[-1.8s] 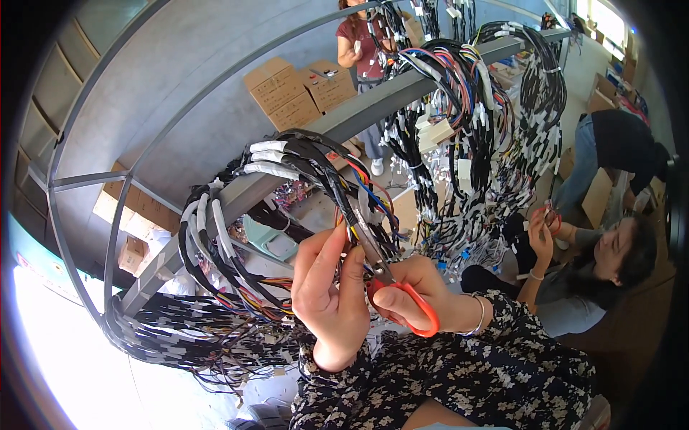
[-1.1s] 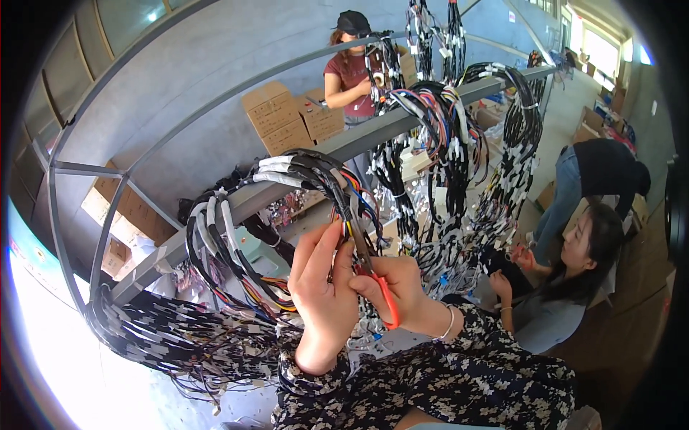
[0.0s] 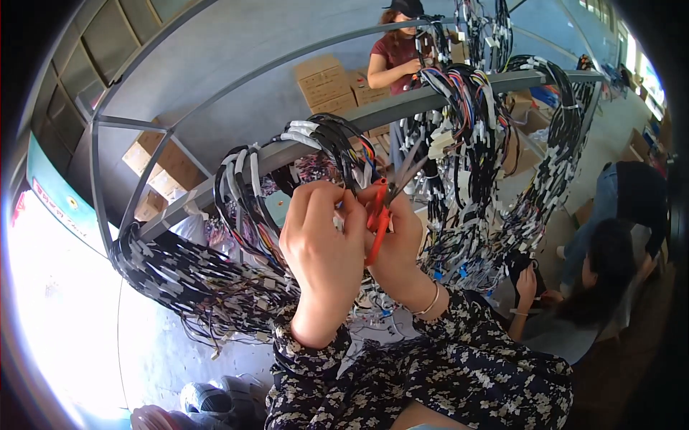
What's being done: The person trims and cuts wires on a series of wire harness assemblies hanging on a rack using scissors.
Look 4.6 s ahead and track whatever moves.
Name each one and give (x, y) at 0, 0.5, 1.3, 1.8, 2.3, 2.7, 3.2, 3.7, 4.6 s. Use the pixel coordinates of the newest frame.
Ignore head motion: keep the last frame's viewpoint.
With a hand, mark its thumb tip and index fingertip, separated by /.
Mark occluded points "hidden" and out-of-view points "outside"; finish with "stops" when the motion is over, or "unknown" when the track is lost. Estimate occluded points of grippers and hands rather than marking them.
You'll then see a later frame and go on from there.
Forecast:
orange-handled scissors: (388, 199) (409, 199) (394, 225) (369, 244) (389, 232) (357, 233) (377, 205) (385, 230) (434, 223)
black wire harness with yellow and orange wires: (350, 181) (346, 205) (317, 218) (333, 209) (326, 212) (329, 211) (340, 210) (345, 211) (386, 172)
left hand: (348, 196)/(340, 194) (341, 212)/(342, 217) (308, 246)/(301, 233) (329, 243)/(328, 227) (323, 242)/(321, 230) (329, 248)/(322, 231) (337, 245)/(334, 240) (319, 233)/(311, 217) (380, 224)/(371, 223)
right hand: (348, 219)/(365, 195) (360, 234)/(365, 221) (350, 244)/(347, 229) (341, 236)/(346, 222) (345, 231)/(345, 211) (345, 220)/(346, 212) (346, 227)/(346, 225) (357, 241)/(349, 218) (410, 215)/(401, 209)

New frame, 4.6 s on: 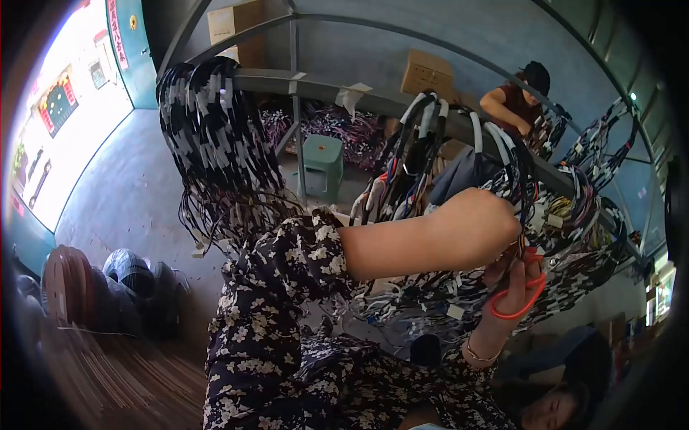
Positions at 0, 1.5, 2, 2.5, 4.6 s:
orange-handled scissors: (531, 274) (534, 263) (533, 259) (539, 254) (526, 279)
black wire harness with yellow and orange wires: (526, 215) (492, 216) (493, 219) (495, 221) (507, 220)
left hand: (491, 247)/(486, 241) (475, 221)/(478, 215) (472, 226)/(474, 217) (477, 233)/(478, 221) (495, 233)/(495, 220)
right hand: (522, 257)/(512, 247) (541, 281)/(558, 271) (554, 277)/(561, 276) (565, 260)/(567, 268) (498, 256)/(500, 251)

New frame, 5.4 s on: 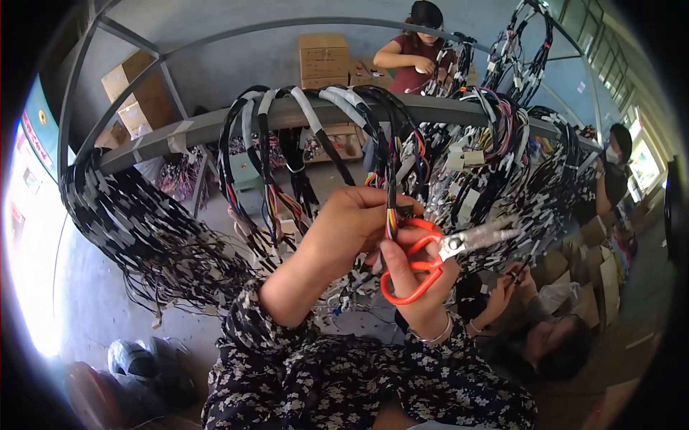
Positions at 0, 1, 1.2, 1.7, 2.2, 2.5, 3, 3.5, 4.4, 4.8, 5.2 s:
orange-handled scissors: (444, 247) (428, 202) (468, 232) (449, 272) (435, 252) (413, 233) (416, 216) (410, 221) (424, 168) (424, 172) (472, 235)
black wire harness with yellow and orange wires: (391, 196) (389, 196) (397, 191) (389, 192) (374, 190) (380, 191) (398, 180) (382, 186) (378, 194) (375, 193) (394, 185)
left hand: (395, 207)/(408, 206) (370, 230)/(381, 222) (392, 227)/(390, 217) (376, 229)/(383, 209) (363, 220)/(356, 200) (363, 220)/(372, 197) (377, 223)/(389, 191) (386, 231)/(393, 220) (385, 237)/(395, 215) (363, 229)/(372, 217) (323, 255)/(326, 231)
right hand: (387, 242)/(397, 232) (388, 210)/(401, 217) (417, 243)/(429, 245) (417, 269)/(443, 268) (399, 255)/(426, 230) (416, 242)/(435, 222) (424, 224)/(446, 204) (428, 215)/(443, 217) (380, 186)/(390, 197) (380, 193)/(387, 203) (434, 233)/(422, 231)

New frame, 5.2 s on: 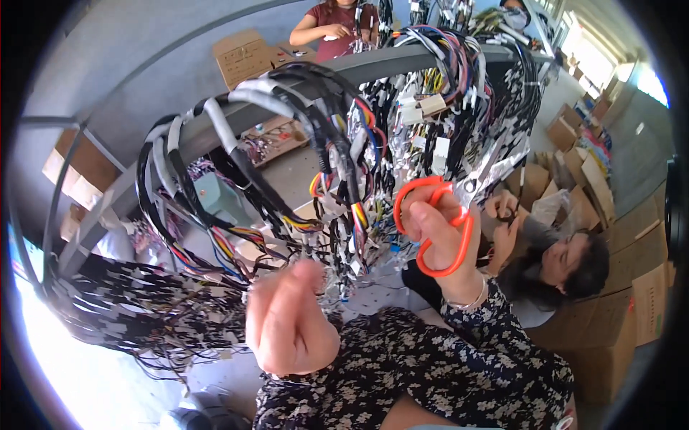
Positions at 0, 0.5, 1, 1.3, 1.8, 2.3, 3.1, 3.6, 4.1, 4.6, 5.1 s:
orange-handled scissors: (458, 197) (400, 231) (412, 258) (358, 276) (356, 286) (355, 278) (345, 260) (351, 244) (425, 193) (383, 225) (353, 224)
black wire harness with red and blue wires: (322, 156) (289, 164) (270, 196) (293, 189) (297, 191) (300, 185) (297, 167) (321, 153) (316, 172) (317, 173) (303, 183)
left hand: (300, 281)/(290, 258) (309, 201)/(289, 176) (289, 248)/(269, 217) (307, 240)/(292, 203) (308, 238)/(295, 200) (312, 238)/(298, 200) (303, 226)/(294, 187) (319, 209)/(315, 178) (330, 204)/(303, 175) (329, 198)/(312, 188) (316, 208)/(307, 198)
right hand: (414, 208)/(400, 209) (349, 244)/(364, 227) (359, 267)/(372, 254) (347, 310)/(357, 310) (338, 319)/(359, 308) (335, 309)/(356, 307) (323, 294)/(354, 294) (329, 276)/(340, 278) (395, 192)/(378, 224) (344, 234)/(347, 191) (337, 247)/(334, 204)

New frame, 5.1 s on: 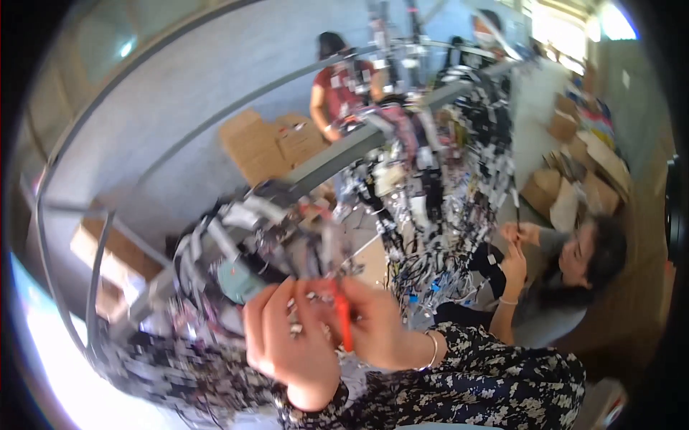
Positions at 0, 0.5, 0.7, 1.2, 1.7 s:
orange-handled scissors: (337, 292) (325, 286) (324, 289) (351, 274) (359, 290)
black wire harness with red and blue wires: (291, 269) (285, 265) (286, 277) (288, 279) (306, 270)
left hand: (299, 287)/(290, 282) (292, 285)/(286, 287) (286, 292)/(281, 291) (286, 291)/(290, 288) (304, 296)/(313, 282)
right hand: (327, 311)/(319, 279) (309, 308)/(314, 278) (305, 312)/(312, 287) (310, 309)/(311, 295) (327, 302)/(326, 290)

